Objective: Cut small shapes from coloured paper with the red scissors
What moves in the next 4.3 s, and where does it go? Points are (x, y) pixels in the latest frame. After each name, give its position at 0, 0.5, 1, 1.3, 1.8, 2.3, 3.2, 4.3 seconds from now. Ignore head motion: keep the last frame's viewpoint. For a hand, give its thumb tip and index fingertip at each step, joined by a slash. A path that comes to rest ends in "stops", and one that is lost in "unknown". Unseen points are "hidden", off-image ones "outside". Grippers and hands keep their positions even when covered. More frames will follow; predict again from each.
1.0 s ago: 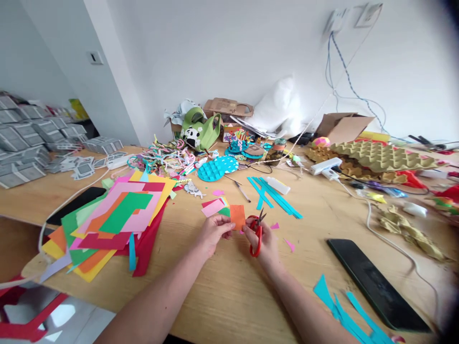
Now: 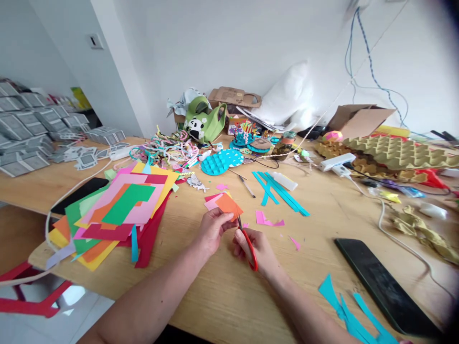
left hand: (236, 214)/(233, 211) (238, 216)/(235, 217) (238, 218)/(235, 219) (238, 218)/(236, 219) (240, 217)/(237, 220) (239, 218)/(238, 219) (238, 216)/(235, 221) (239, 217)/(234, 222)

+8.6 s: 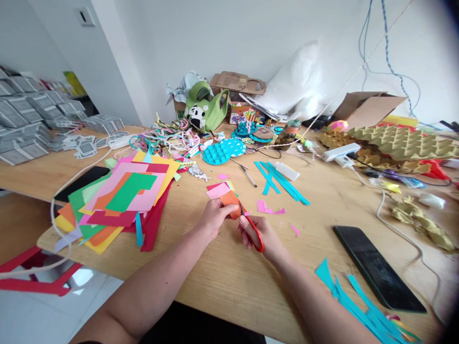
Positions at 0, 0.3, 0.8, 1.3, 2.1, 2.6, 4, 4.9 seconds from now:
small orange paper piece: (231, 202) (231, 202) (231, 203) (232, 205) (236, 210) stops
right hand: (235, 218)/(240, 233) (235, 219)/(240, 234) (237, 217)/(239, 235) (241, 215)/(238, 234) (241, 219)/(238, 233) (241, 219)/(238, 232) (244, 216)/(238, 232) (245, 213)/(239, 231)

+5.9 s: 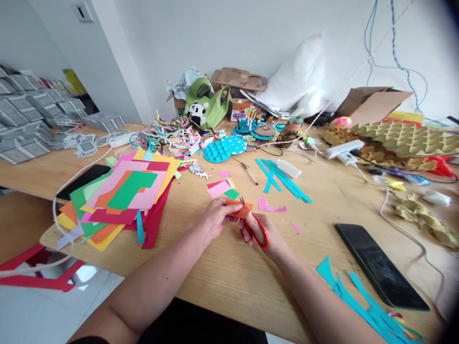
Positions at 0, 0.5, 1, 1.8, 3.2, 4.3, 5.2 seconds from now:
small orange paper piece: (240, 208) (240, 208) (238, 211) (236, 210) (232, 203) stops

